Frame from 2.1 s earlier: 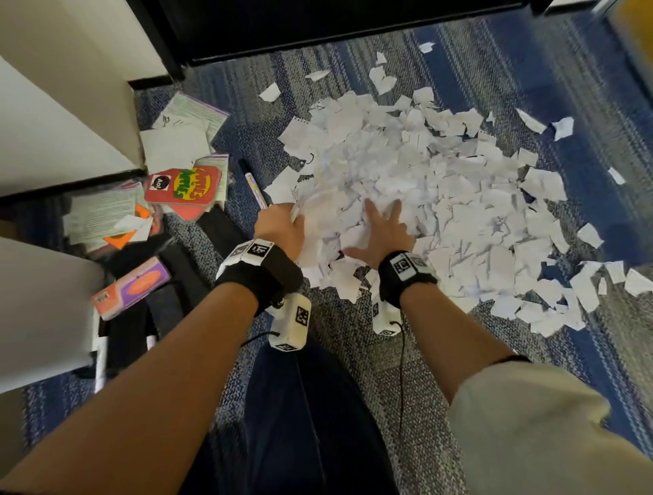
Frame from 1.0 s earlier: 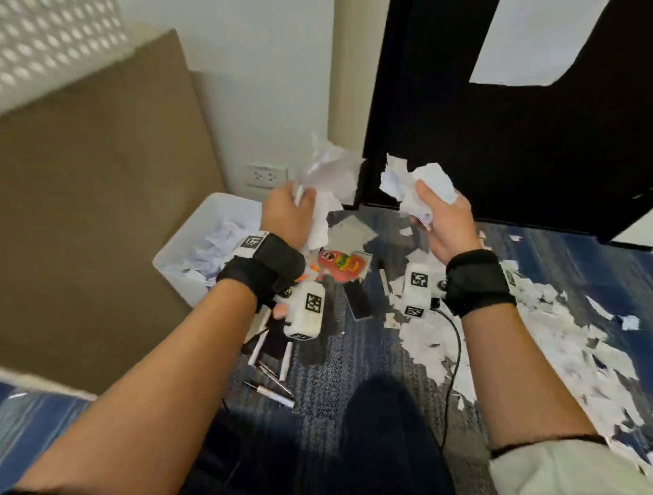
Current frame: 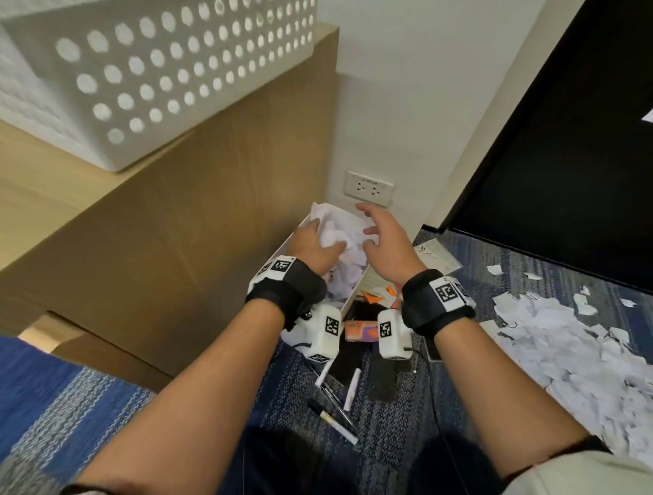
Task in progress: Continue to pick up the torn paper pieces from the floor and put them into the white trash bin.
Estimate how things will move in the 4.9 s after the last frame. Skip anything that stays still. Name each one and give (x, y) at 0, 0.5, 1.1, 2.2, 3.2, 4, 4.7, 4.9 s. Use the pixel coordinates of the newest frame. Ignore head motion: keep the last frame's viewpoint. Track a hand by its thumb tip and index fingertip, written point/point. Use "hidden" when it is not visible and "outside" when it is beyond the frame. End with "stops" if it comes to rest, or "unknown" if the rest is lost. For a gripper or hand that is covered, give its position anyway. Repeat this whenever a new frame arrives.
handful of torn white paper: hidden hidden hidden hidden hidden (524, 386) (487, 343) (486, 347)
left hand: (345, 242)/(326, 226) (312, 277)/(303, 295) (311, 282)/(318, 282) (508, 350)/(513, 338) (511, 370)/(503, 323) (519, 387)/(528, 373) (478, 339)/(472, 331) (476, 342)/(470, 333)
right hand: (369, 242)/(358, 208) (342, 269)/(329, 275) (330, 282)/(328, 284) (640, 477)/(625, 471) (512, 438)/(530, 410) (513, 439)/(535, 421) (481, 411)/(488, 381) (492, 409)/(494, 400)

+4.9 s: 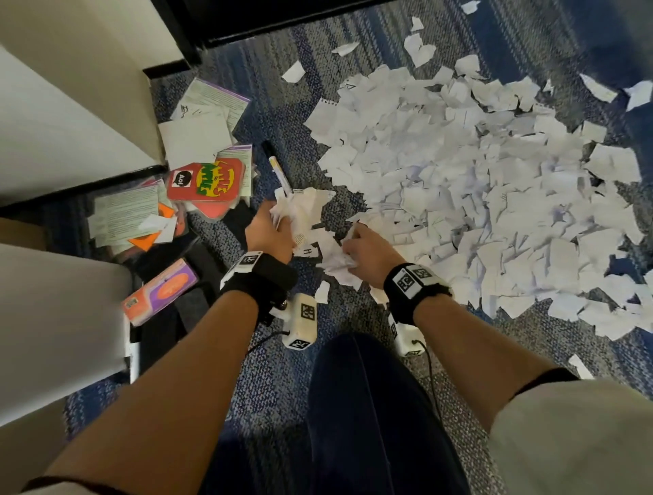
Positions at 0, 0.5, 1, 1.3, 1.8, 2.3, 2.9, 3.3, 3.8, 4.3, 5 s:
handful of torn white paper: (303, 210) (311, 218) (304, 227) (324, 215) outside outside hidden hidden hidden hidden hidden
handful of torn white paper: hidden hidden (410, 207) (441, 220) (203, 8) outside hidden hidden hidden hidden hidden
left hand: (285, 215)/(278, 205) (294, 222)/(286, 212) (284, 238)/(274, 228) (310, 227)/(300, 217) outside outside outside outside outside outside outside
right hand: (347, 271)/(348, 257) (381, 252)/(416, 204) (395, 223)/(402, 212) (447, 215)/(456, 242) outside outside outside (86, 222)/(71, 225) (175, 258)/(144, 233) (128, 213)/(121, 206) outside

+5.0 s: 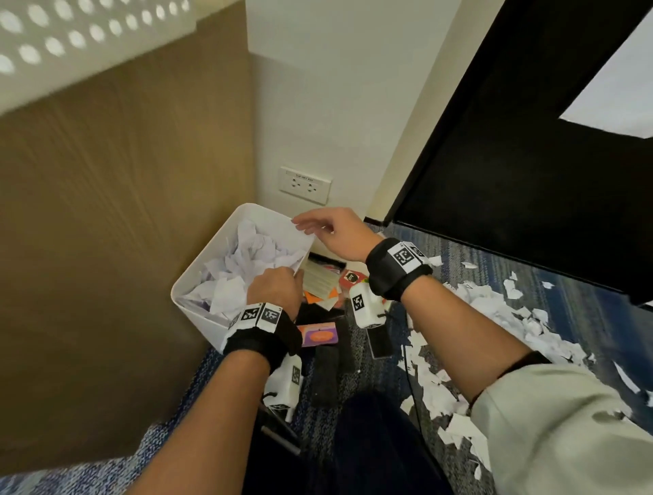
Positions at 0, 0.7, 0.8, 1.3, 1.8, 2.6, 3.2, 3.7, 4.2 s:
handful of torn white paper: hidden hidden hidden hidden (471, 298) (467, 299) (478, 298) (470, 268) (490, 302)
left hand: (300, 268)/(286, 282) (434, 300)/(434, 273) (442, 305)/(441, 281) (461, 310)/(456, 282) (450, 295)/(453, 294) (434, 260)/(431, 259) (464, 293)/(450, 278) (457, 301)/(453, 285) (451, 277)/(454, 279)
right hand: (324, 231)/(296, 222) (498, 355)/(488, 351) (495, 362)/(485, 354) (469, 304)/(485, 284) (471, 304)/(478, 292) (472, 302)/(475, 297) (484, 301)/(486, 301) (463, 268)/(471, 259) (491, 301)/(495, 309)

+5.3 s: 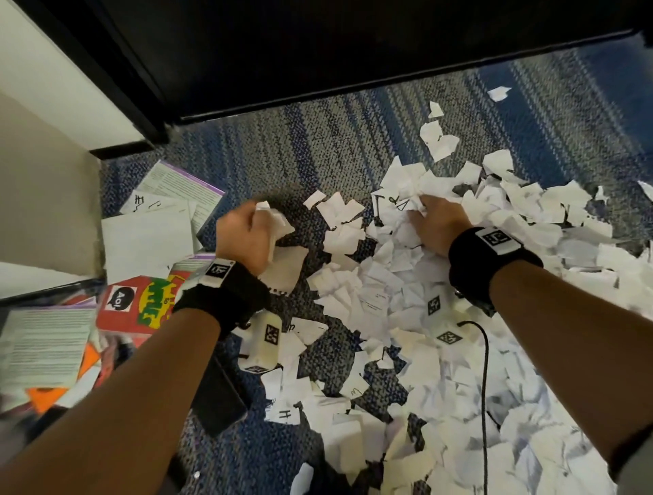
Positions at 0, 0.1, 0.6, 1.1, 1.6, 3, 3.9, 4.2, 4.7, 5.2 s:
small bunch of white paper scraps: (276, 223) (271, 226) (274, 223) (269, 219) (257, 229) (326, 215) (268, 256) (222, 256) hidden hidden
handful of torn white paper: (403, 202) (401, 204) (402, 202) (400, 203) (400, 202) (395, 205) (327, 278) (338, 275) hidden hidden
left hand: (260, 208)/(267, 208) (249, 209)/(253, 233) (292, 225)/(272, 226) (258, 204)/(250, 206) (245, 220)/(259, 217) (312, 208)/(302, 215) (269, 243)/(271, 263) (216, 236)/(231, 264) unknown
right hand: (410, 211)/(417, 206) (410, 211)/(419, 202) (411, 211)/(417, 204) (411, 210)/(416, 207) (411, 210)/(417, 206) (407, 209)/(412, 206) (317, 306)/(333, 263) (327, 288)/(345, 259) unknown

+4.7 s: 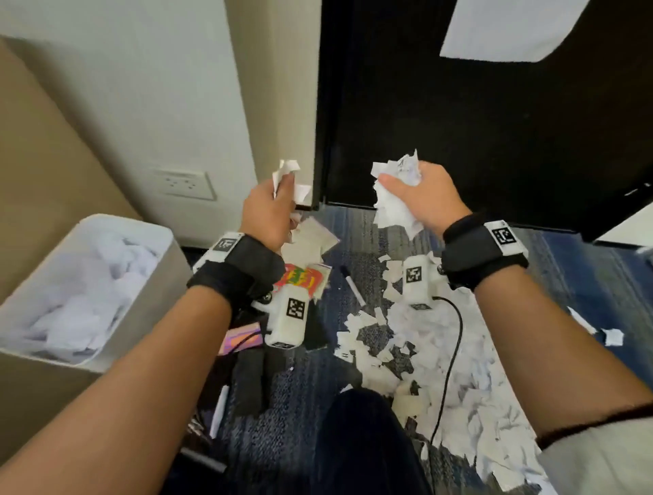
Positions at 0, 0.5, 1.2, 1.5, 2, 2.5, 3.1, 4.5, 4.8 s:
small bunch of white paper scraps: (290, 181) outside hidden hidden hidden hidden hidden hidden hidden
handful of torn white paper: (398, 193) (109, 222) hidden hidden hidden hidden hidden hidden hidden
left hand: (291, 171)/(297, 196) outside/(30, 255) (73, 284)/(84, 252) (84, 286)/(68, 246) (75, 288)/(81, 250) (55, 262)/(70, 259) (72, 288)/(85, 276) (489, 343)/(463, 299) (455, 344)/(456, 319)
right hand: (382, 178)/(388, 184) (87, 208)/(98, 226) (127, 282)/(114, 288) (132, 287)/(113, 262) (121, 293)/(125, 303) (142, 296)/(153, 302) (128, 293)/(134, 303) (511, 430)/(553, 410) (507, 429)/(530, 413)

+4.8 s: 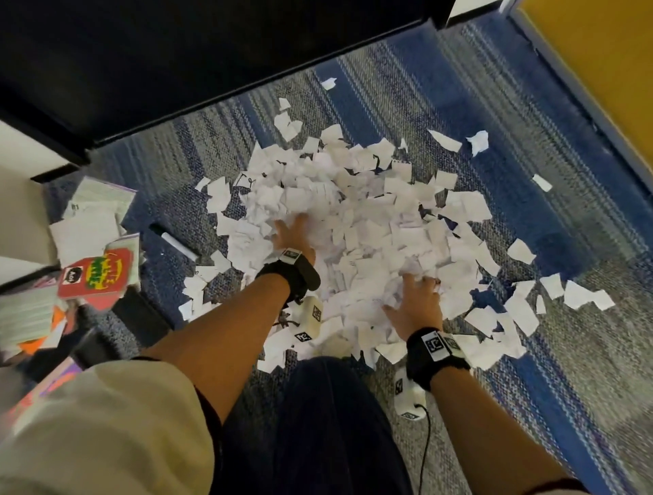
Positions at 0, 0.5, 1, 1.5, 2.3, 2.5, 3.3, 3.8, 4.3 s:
handful of torn white paper: hidden hidden (363, 259) (160, 280) outside outside hidden hidden hidden
handful of torn white paper: (408, 286) (441, 284) (433, 280) (316, 213) outside outside hidden hidden hidden
left hand: (309, 249)/(304, 218) (384, 272)/(350, 233) (351, 256)/(340, 246) (124, 285)/(138, 274) outside outside outside outside outside
right hand: (384, 308)/(404, 278) (439, 306)/(447, 285) (435, 288)/(438, 286) (318, 222)/(319, 209) outside outside outside outside outside

